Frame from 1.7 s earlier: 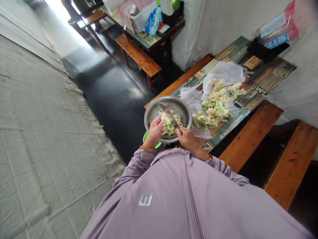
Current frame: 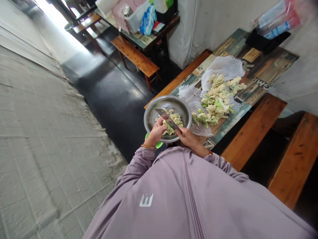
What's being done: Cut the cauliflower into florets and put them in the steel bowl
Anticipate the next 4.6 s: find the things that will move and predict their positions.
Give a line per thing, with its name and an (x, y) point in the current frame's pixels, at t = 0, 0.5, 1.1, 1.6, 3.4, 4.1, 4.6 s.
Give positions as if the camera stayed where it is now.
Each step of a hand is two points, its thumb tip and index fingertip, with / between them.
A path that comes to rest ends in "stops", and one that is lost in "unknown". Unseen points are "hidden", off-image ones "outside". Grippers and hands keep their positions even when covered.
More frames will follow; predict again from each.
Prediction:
steel cleaver: (166, 118) (178, 112) (175, 109) (167, 114) (181, 103) (233, 116) (235, 116)
left hand: (169, 128)/(168, 121) (168, 131)/(169, 121) (164, 123)/(162, 117) (164, 122)/(162, 114) (163, 117)/(160, 113) (198, 114)/(198, 114) (198, 113)/(198, 115)
right hand: (175, 131)/(171, 130) (183, 124)/(182, 128) (178, 124)/(177, 131) (175, 129)/(174, 133) (184, 117)/(182, 122) (225, 127)/(216, 133) (229, 127)/(220, 133)

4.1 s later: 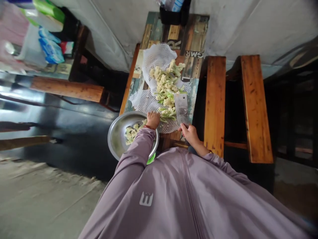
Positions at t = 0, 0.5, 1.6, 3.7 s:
steel cleaver: (182, 109) (183, 107) (173, 104) (166, 113)
left hand: (159, 119)/(160, 118) (158, 119)/(160, 119) (163, 108)/(164, 109) unknown
right hand: (181, 123)/(179, 131) (184, 122)/(182, 129) (177, 111)/(174, 106) (175, 102)/(170, 105)

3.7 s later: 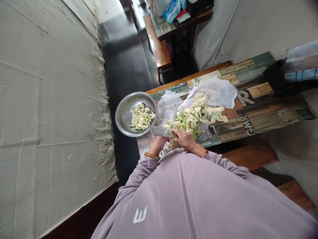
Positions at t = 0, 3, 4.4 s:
steel cleaver: (162, 132) hidden (173, 119)
cauliflower branch with green stems: hidden (176, 128) (167, 130)

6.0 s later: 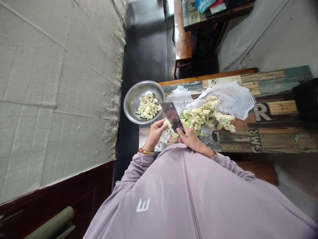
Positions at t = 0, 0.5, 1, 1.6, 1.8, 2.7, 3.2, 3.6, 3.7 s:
steel cleaver: (172, 116) (171, 119) (166, 120) (176, 115) (166, 116) (191, 111) (195, 113) (194, 111) (190, 113)
cauliflower branch with green stems: (169, 125) (171, 130) (168, 127) (166, 128) (161, 124) hidden hidden hidden hidden
small cauliflower floret: hidden hidden hidden hidden hidden hidden (175, 119) (168, 120) hidden
left hand: (169, 124)/(169, 119) (171, 128)/(173, 123) (170, 126)/(168, 124) (164, 129)/(165, 121) (164, 126)/(165, 124) (161, 122)/(161, 118) (172, 123)/(174, 119) (167, 122)/(166, 116) unknown
right hand: (177, 130)/(176, 132) (175, 131)/(173, 132) (174, 132)/(168, 124) (175, 126)/(174, 127) (169, 127)/(168, 129) (187, 121)/(186, 122) (193, 124)/(190, 125) (192, 122)/(190, 125) (189, 123)/(188, 126)

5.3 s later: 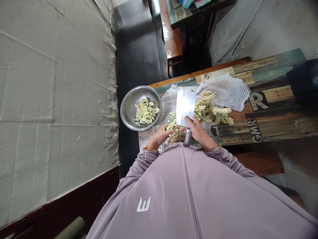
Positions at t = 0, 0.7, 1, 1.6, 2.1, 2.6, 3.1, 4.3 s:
steel cleaver: (186, 106) (164, 126) (165, 126) (181, 119) (175, 104) (160, 106) (149, 103) (149, 97)
cauliflower cluster with green stem: (171, 126) (172, 130) (173, 129) (170, 126) (167, 120) (154, 122) (145, 118) (136, 119)
left hand: (176, 132)/(176, 127) (175, 129)/(171, 128) (175, 131)/(171, 131) (174, 130)/(172, 123) (165, 122)/(165, 118) (146, 121)/(147, 121) (141, 117)/(137, 110) (133, 122)/(135, 116)
right hand: (185, 116)/(181, 116) (180, 132)/(173, 124) (178, 132)/(174, 128) (184, 129)/(184, 132) (170, 123)/(174, 117) (159, 122)/(160, 120) (150, 118)/(152, 115) (148, 111)/(150, 111)

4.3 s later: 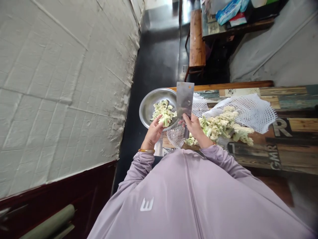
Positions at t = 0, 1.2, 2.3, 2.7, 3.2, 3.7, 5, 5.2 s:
steel cleaver: (185, 100) (175, 113) (165, 113) (162, 114) (171, 108) (171, 109) (169, 106) (174, 107)
left hand: (164, 122)/(163, 116) (171, 120)/(170, 111) (166, 121)/(165, 114) (166, 121)/(165, 115) (168, 119)/(168, 114) (170, 120)/(168, 114) (161, 119)/(162, 113) (164, 118)/(164, 113)
right hand: (183, 114)/(181, 114) (183, 126)/(179, 127) (173, 126)/(168, 120) (171, 126)/(167, 121) (174, 121)/(172, 123) (173, 122)/(172, 125) (173, 119)/(173, 124) (175, 121)/(175, 125)

